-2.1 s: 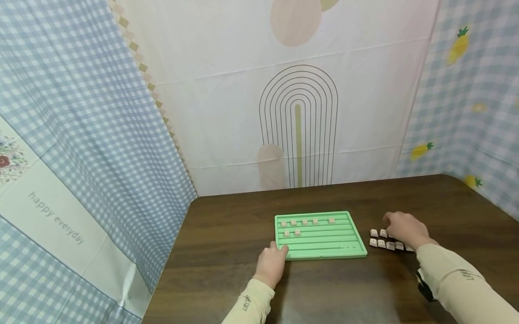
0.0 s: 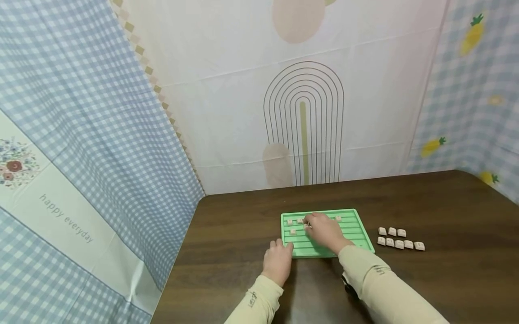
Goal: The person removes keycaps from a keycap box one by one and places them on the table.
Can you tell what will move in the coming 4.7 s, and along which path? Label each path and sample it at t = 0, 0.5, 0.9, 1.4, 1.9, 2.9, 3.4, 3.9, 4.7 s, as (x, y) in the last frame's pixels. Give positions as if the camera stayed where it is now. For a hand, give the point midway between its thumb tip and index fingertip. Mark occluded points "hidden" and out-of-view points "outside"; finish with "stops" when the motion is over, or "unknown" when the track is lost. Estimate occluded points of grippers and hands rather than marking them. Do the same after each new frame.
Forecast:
pale pink keycap: (307, 226) (362, 211) (383, 220) (409, 232) stops
pale pink keycap: (293, 232) (293, 232) (293, 232) (293, 232) (293, 232) (293, 232) (292, 231) (302, 224) (407, 218)
right hand: (306, 226) (359, 211) unknown

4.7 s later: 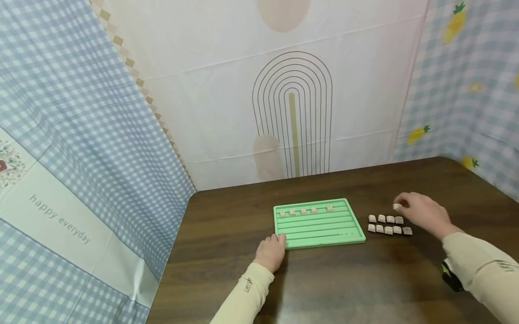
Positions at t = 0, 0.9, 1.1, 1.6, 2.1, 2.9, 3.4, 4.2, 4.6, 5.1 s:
pale pink keycap: (397, 206) (409, 221) stops
pale pink keycap: (329, 208) (329, 208) (329, 208) (329, 208) (329, 208) (328, 207) (358, 217) (375, 238) stops
right hand: (391, 206) (408, 221) (407, 220) (377, 205) (330, 208) (328, 207) (357, 217) (372, 237) (365, 228) (330, 216)

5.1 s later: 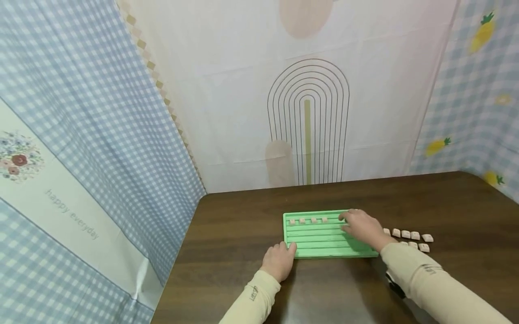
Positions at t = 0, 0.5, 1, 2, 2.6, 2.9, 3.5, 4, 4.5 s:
pale pink keycap: (324, 219) (324, 219) (325, 218) (400, 246) (400, 254) stops
right hand: (341, 225) (325, 219) (325, 220) (395, 245) (399, 254) (401, 250) (341, 220) (313, 219) (313, 220)

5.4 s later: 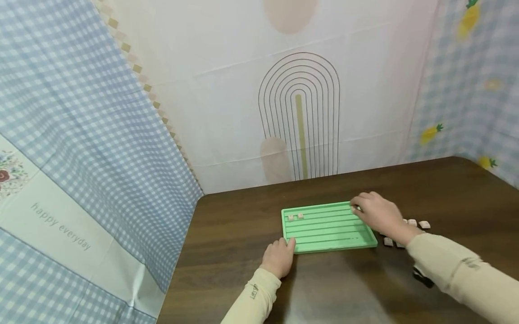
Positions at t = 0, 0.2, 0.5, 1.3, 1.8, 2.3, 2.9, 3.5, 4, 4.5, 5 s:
pale pink keycap: (354, 208) (383, 219) (411, 238) (412, 245) stops
pale pink keycap: (300, 216) (300, 216) (300, 216) (300, 216) (300, 216) (300, 216) (299, 216) (300, 213) (319, 210) (377, 224) (424, 244)
right hand: (352, 209) (381, 220) (406, 238) (409, 245) (370, 222) (319, 211) (299, 215) (301, 212) (321, 212) (377, 224) (421, 245)

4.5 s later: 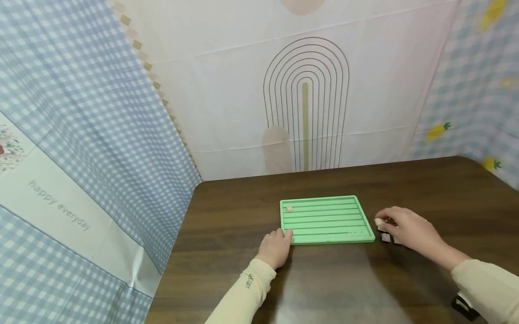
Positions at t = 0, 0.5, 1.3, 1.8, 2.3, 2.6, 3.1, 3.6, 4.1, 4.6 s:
pale pink keycap: (379, 221) (423, 243) (421, 244) (421, 245) (422, 246) (422, 246) (422, 246) (422, 246) hidden hidden
pale pink keycap: (289, 209) (289, 209) (289, 209) (289, 209) (289, 209) (289, 210) (290, 208) (307, 203) (366, 225) (389, 248)
right hand: (377, 222) (419, 243) (419, 243) (366, 218) (303, 210) (290, 208) (290, 208) (307, 204) (363, 225) (387, 248)

